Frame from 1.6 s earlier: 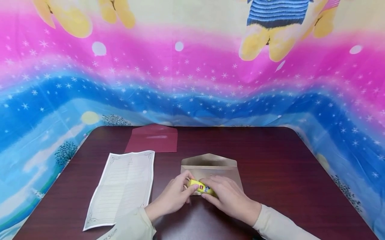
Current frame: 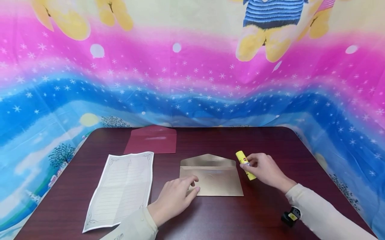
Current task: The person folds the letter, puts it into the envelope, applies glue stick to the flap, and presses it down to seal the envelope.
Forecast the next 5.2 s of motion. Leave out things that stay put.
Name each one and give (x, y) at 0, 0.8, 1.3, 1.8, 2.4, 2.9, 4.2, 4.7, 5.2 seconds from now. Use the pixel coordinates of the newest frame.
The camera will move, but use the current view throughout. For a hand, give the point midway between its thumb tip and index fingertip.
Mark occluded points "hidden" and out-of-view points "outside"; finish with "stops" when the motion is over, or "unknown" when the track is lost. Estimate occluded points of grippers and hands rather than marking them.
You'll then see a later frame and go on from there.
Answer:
yellow glue stick: (245, 165) (266, 161) stops
left hand: (200, 185) (200, 187) (200, 188) (200, 188) (200, 189) (200, 187) (194, 166) (194, 165) (197, 167)
right hand: (245, 164) (267, 160) (269, 163) (269, 160) (269, 160) (270, 157) (239, 158) (228, 164) (223, 169)

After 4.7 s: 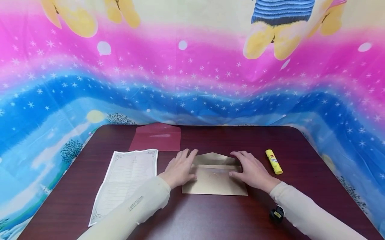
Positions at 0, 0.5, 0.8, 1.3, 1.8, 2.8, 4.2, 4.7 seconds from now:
left hand: (199, 164) (201, 165) (202, 166) (204, 170) (204, 176) (224, 183) (199, 182) (200, 182)
right hand: (232, 164) (228, 168) (228, 168) (226, 170) (227, 178) (227, 179) (224, 180) (204, 183)

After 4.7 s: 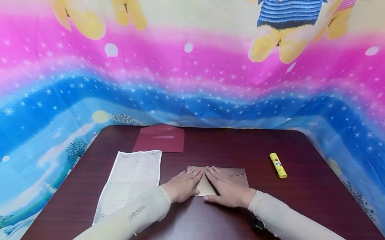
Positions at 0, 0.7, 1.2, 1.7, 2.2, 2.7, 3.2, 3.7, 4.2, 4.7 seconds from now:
gold envelope: (218, 181) (217, 182) (217, 181) (217, 182) (217, 182) (217, 183) (216, 182) (217, 182) (217, 174) (217, 164)
right hand: (208, 185) (212, 186) (222, 187) (233, 188) (240, 188) (238, 185) (233, 192) (228, 203) (227, 193) (226, 179)

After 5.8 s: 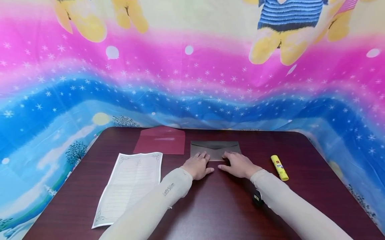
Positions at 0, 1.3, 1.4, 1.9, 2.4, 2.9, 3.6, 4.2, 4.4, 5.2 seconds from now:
right hand: (222, 162) (221, 154) (221, 153) (220, 153) (219, 153) (219, 152) (217, 159) (208, 169) (204, 172) (192, 184)

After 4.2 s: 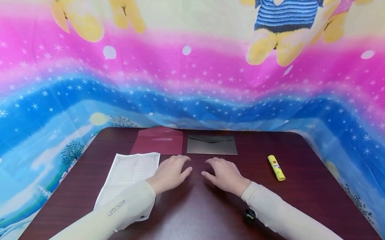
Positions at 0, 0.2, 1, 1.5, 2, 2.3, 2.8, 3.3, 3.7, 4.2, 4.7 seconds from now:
white lined letter paper: (129, 185) (129, 185) (129, 185) (129, 186) (129, 185) (130, 189) (135, 186) (151, 179) (168, 179) (183, 177) (194, 175)
left hand: (193, 165) (186, 164) (149, 164) (121, 174) (114, 181) (117, 179) (123, 171) (137, 166) (153, 167) (166, 166) (175, 170)
right hand: (205, 169) (202, 172) (189, 184) (184, 188) (182, 189) (183, 189) (186, 188) (191, 180) (192, 177) (204, 174) (214, 172)

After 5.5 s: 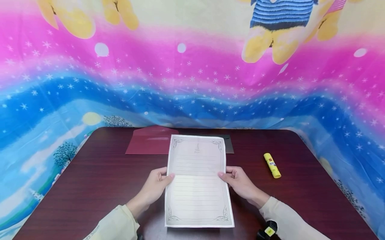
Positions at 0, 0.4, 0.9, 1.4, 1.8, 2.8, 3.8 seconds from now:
white lined letter paper: (197, 176) (199, 176) (200, 176) (202, 176) (206, 187) (205, 204) (198, 185)
left hand: (178, 173) (179, 174) (180, 175) (179, 174) (179, 177) (191, 188) (190, 183)
right hand: (217, 173) (220, 172) (222, 173) (225, 173) (228, 174) (215, 175) (219, 170)

